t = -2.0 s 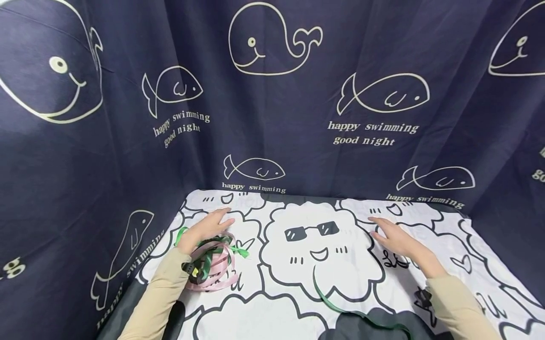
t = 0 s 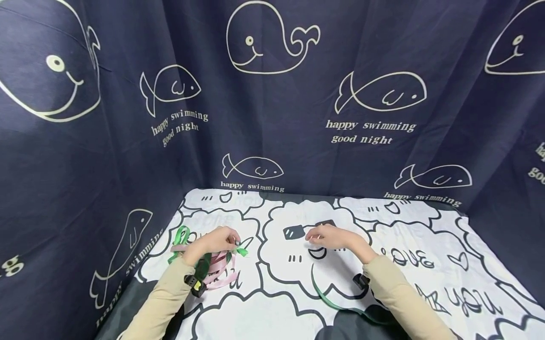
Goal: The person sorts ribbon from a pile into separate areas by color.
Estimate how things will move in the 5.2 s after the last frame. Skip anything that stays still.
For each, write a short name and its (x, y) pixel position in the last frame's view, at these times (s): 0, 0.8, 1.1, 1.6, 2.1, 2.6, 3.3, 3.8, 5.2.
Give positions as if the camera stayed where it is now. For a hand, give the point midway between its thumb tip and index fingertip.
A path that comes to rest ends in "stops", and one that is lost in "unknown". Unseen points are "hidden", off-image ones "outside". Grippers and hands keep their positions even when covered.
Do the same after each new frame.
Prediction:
bright green ribbon: (181, 237) (184, 241) (242, 249) (243, 247) (260, 228) (277, 220) (302, 214) (311, 213) (319, 217)
left hand: (242, 247) (256, 250) (272, 248) (268, 242) (247, 237) (232, 232) (228, 219) (229, 215) (231, 208)
right hand: (313, 242) (280, 241) (273, 242) (293, 229) (324, 215) (354, 210) (387, 212) (405, 215) (421, 220)

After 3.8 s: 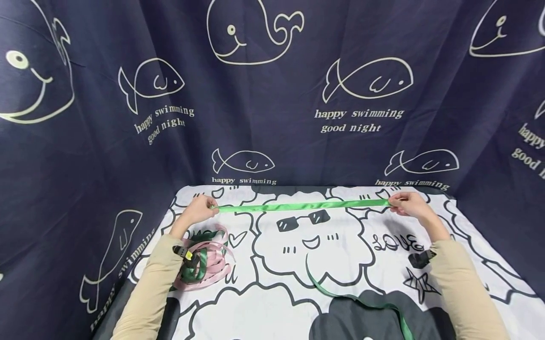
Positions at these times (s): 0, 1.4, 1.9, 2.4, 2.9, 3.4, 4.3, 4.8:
dark green ribbon: (353, 297) (353, 297) (353, 297) (353, 297) (353, 297) (353, 297) (348, 301) (340, 281)
left hand: (221, 212) (223, 204) (222, 206) (236, 210) (263, 221) (299, 251) (311, 258) (293, 229)
right hand: (395, 203) (411, 207) (412, 204) (394, 210) (371, 225) (352, 241) (325, 256) (316, 255)

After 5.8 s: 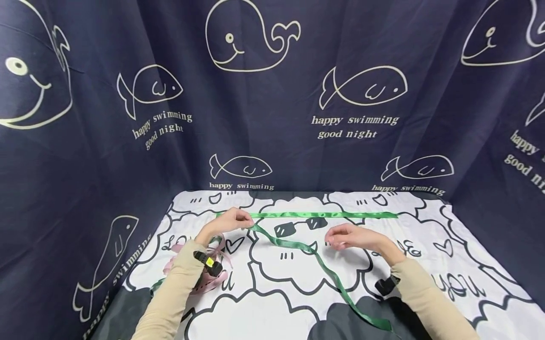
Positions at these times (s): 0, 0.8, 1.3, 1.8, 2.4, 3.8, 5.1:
dark green ribbon: (320, 260) (308, 263) (311, 240) (309, 222) (303, 222) (299, 219) (299, 219)
left hand: (258, 225) (266, 205) (244, 193) (239, 210) (237, 221) (221, 216) (216, 244)
right hand: (334, 244) (296, 253) (326, 254) (358, 235) (369, 223) (391, 206) (340, 226)

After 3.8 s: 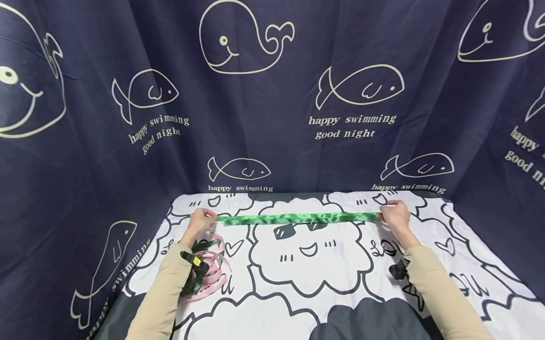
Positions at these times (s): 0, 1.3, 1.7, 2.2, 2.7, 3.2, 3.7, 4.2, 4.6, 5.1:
dark green ribbon: hidden (198, 273) (199, 270) (202, 254) (223, 258) (235, 260) (262, 243) (278, 233) (283, 236) (295, 233)
left hand: (219, 219) (215, 247) (215, 247) (234, 247) (265, 245) (277, 246) (257, 249) (228, 247) (220, 249) (221, 240)
right hand: (391, 206) (339, 227) (326, 234) (309, 243) (287, 241) (295, 242) (328, 225) (357, 214) (371, 218) (381, 227)

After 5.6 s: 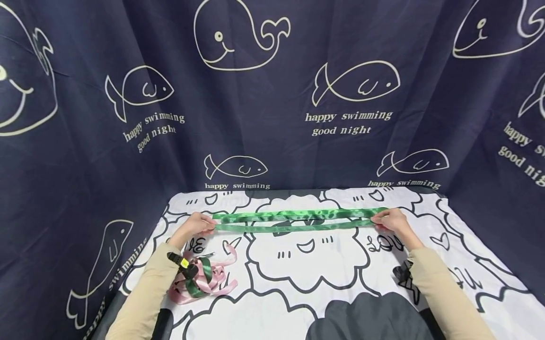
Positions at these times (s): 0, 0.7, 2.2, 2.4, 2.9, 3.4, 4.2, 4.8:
dark green ribbon: (194, 287) (194, 287) (194, 287) (194, 287) (196, 287) (200, 279) (212, 262) (216, 257)
left hand: (220, 228) (218, 224) (212, 238) (212, 245) (208, 260) (213, 251) (257, 233) (283, 242)
right hand: (379, 221) (380, 220) (379, 217) (374, 219) (352, 226) (331, 232) (306, 238) (282, 235)

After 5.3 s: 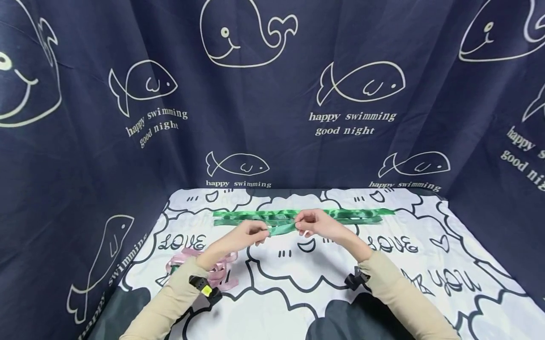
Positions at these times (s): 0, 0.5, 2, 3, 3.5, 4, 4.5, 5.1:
dark green ribbon: (276, 230) (265, 224) (291, 228) (298, 230) stops
left hand: (273, 237) (247, 231) (216, 235) (223, 232) (223, 231) (219, 232) (217, 237) (217, 257)
right hand: (300, 227) (325, 216) (373, 217) (385, 227) (385, 226) (388, 222) (375, 222) (358, 230)

